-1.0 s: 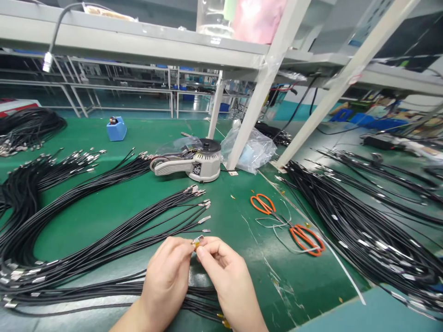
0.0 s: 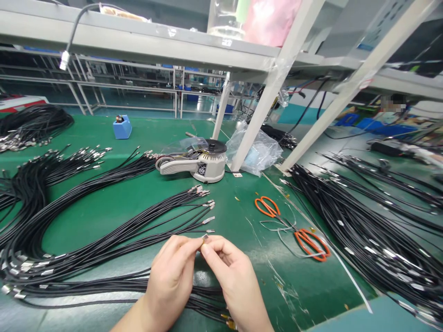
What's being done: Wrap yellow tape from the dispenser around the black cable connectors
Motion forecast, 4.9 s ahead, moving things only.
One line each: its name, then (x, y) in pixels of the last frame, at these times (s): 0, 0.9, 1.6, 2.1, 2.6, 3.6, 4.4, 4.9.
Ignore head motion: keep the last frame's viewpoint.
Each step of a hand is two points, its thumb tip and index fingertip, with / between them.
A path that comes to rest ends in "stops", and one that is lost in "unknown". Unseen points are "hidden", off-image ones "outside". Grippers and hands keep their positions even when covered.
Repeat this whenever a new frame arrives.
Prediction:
black cable with metal connector: (204, 238) (204, 244) (204, 243) (204, 244) (205, 259) (205, 242) (240, 288) hidden
piece of yellow tape: (201, 243) (203, 245) (201, 246) (201, 248) (201, 263) (202, 245) (235, 289) hidden
left hand: (193, 249)/(208, 242) (198, 244)/(201, 253) (201, 244)/(197, 261) (203, 247)/(199, 265) (203, 260)/(198, 279) (204, 248)/(199, 263) (199, 229)/(203, 232) unknown
right hand: (203, 244)/(203, 255) (205, 249)/(202, 251) (203, 246)/(201, 252) (203, 247)/(201, 253) (200, 260)/(204, 259) (203, 245)/(201, 254) (246, 277)/(242, 291) (241, 168)/(237, 173)

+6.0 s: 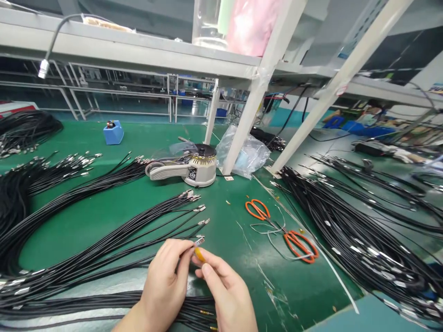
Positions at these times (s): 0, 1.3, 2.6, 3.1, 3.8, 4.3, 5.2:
black cable with metal connector: (199, 243) (198, 242) (198, 242) (199, 243) (199, 245) (199, 244) (196, 277)
piece of yellow tape: (199, 255) (200, 252) (199, 250) (198, 249) (195, 249) (194, 249) (192, 283)
left hand: (190, 252)/(197, 249) (185, 254)/(199, 248) (188, 250)/(194, 244) (188, 253)/(197, 247) (193, 248)/(192, 261) (197, 249)/(190, 265) (194, 280)/(185, 300)
right hand: (203, 263)/(195, 250) (201, 258)/(195, 248) (200, 263)/(195, 244) (198, 256)/(199, 255) (200, 253)/(196, 260) (197, 251)/(194, 258) (192, 274)/(191, 279)

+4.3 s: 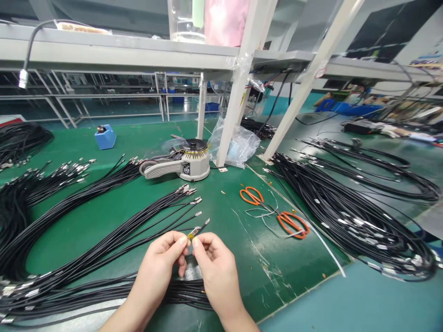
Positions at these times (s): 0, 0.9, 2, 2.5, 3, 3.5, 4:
black cable with metal connector: (195, 231) (192, 260) (218, 277) hidden hidden hidden hidden
black cable with metal connector: (206, 222) (206, 222) (218, 234) (201, 221) (198, 220) (195, 218) (203, 226)
piece of yellow tape: (190, 236) (189, 265) hidden hidden hidden hidden hidden
piece of yellow tape: hidden hidden hidden hidden (202, 155) (211, 234) (209, 239)
left hand: (192, 235)/(188, 250) (189, 261)/(183, 280) (206, 237)/(208, 239) (202, 225)/(200, 225) unknown
right hand: (193, 238)/(191, 244) (189, 257)/(187, 261) (227, 278)/(224, 283) (208, 152)/(207, 155) (204, 147)/(203, 149) (216, 236)/(209, 235) (214, 242)/(206, 240)

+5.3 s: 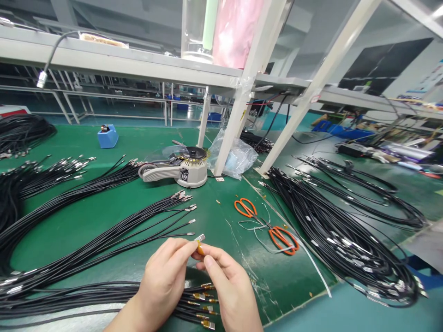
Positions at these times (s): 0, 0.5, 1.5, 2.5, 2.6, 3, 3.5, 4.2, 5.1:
black cable with metal connector: (199, 239) (199, 239) (196, 238) (196, 240) (196, 241) (196, 241) (196, 241) (199, 254) (220, 272)
piece of yellow tape: (201, 250) (201, 249) (196, 243) (193, 244) (193, 244) (193, 245) (193, 245) (197, 258) (217, 273)
left hand: (185, 252)/(202, 243) (189, 250)/(200, 238) (188, 248)/(195, 250) (193, 243)/(189, 259) (194, 242)/(190, 259) (194, 242)/(189, 262) (193, 242)/(193, 259) (196, 261)/(186, 275) (211, 277)/(217, 277)
right hand: (204, 253)/(194, 247) (204, 250)/(195, 247) (197, 248)/(196, 249) (196, 245)/(193, 252) (196, 245)/(193, 251) (196, 247)/(193, 255) (196, 246)/(193, 253) (199, 258)/(199, 262) (226, 272)/(223, 270)

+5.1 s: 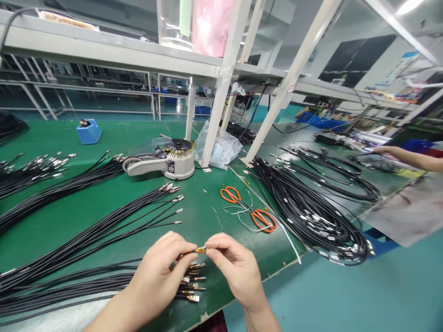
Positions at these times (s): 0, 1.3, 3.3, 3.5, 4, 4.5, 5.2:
piece of yellow tape: hidden hidden (183, 155) (185, 158) (178, 232) (174, 232) (174, 232)
left hand: (194, 254)/(199, 254) (195, 250)/(198, 241) (174, 230)/(178, 223) (166, 223)/(167, 221) (169, 235)/(177, 227) (162, 240)/(177, 233) (162, 240)/(177, 226)
right hand: (207, 249)/(204, 248) (201, 237)/(204, 248) (183, 146)/(183, 148) (185, 158)/(183, 162) (177, 229)/(177, 235) (172, 228)/(174, 238) (171, 227)/(172, 235)

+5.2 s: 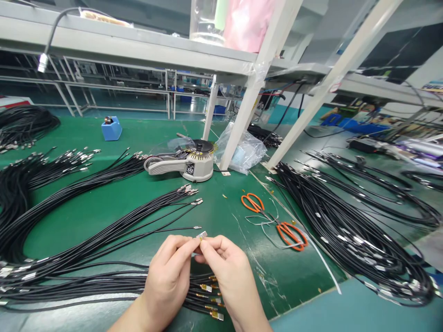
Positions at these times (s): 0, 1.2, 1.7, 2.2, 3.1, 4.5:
left hand: (187, 250)/(205, 237) (191, 245)/(198, 244) (195, 241)/(193, 256) (196, 240)/(193, 254) (197, 247)/(189, 268) (200, 248)/(195, 267)
right hand: (198, 238)/(197, 246) (201, 242)/(200, 249) (202, 245)/(199, 251) (200, 245)/(198, 252) (198, 246)/(199, 255) (197, 248)/(199, 257)

